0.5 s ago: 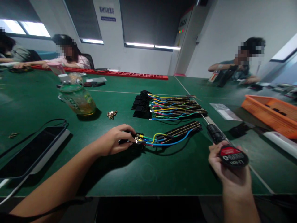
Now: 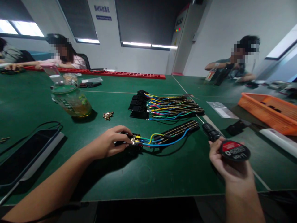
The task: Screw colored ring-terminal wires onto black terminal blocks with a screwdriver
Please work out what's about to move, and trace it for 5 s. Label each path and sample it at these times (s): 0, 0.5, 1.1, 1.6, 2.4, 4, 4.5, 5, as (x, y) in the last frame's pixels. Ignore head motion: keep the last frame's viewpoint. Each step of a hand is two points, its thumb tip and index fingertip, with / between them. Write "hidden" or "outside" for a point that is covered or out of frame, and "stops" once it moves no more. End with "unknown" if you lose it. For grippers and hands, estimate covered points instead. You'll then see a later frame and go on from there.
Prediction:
black and orange cordless screwdriver: hidden hidden (228, 148) (232, 152) (230, 152) (228, 148) stops

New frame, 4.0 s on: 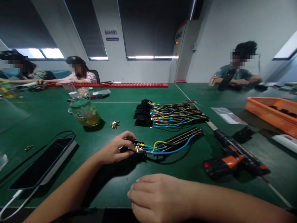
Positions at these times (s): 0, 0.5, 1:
right hand: (142, 222)/(142, 209) (137, 209)/(138, 204) (134, 213)/(128, 203)

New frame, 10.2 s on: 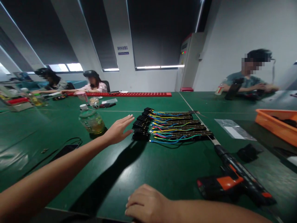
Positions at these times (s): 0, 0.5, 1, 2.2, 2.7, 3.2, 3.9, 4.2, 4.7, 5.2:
black terminal block: (141, 137) (141, 137) (141, 138) (135, 145) (132, 148) stops
left hand: (132, 131)/(135, 119) (134, 148)/(135, 133) (137, 148)/(140, 132) (132, 147)/(132, 145) (129, 146)/(129, 148) (130, 146)/(129, 148) (130, 147)/(132, 147) stops
right hand: outside/(126, 214) outside/(131, 214) outside/(133, 213) (135, 209)/(135, 204) (137, 206)/(140, 204) (140, 185)/(144, 184) (163, 155)/(164, 146) (167, 153)/(166, 145) (167, 151)/(168, 145) (167, 151)/(166, 150)

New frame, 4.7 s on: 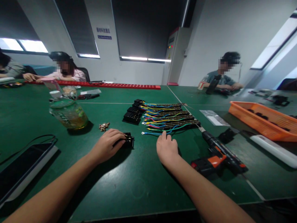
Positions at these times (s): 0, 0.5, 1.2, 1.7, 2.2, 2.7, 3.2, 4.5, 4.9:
black and orange cordless screwdriver: (219, 154) (219, 154) (219, 154) (219, 154) (219, 154) (219, 154) (219, 154) (222, 159) (224, 162)
bundle of colored ring-terminal wires: (169, 127) (169, 129) (170, 132) (169, 137) (168, 141) stops
right hand: (162, 141)/(162, 135) (162, 140)/(161, 140) (162, 141)/(161, 135) (162, 146)/(160, 144) (160, 151)/(159, 151) (158, 155)/(159, 152) (182, 169)/(180, 167) (199, 170)/(201, 173) (202, 173)/(201, 174)

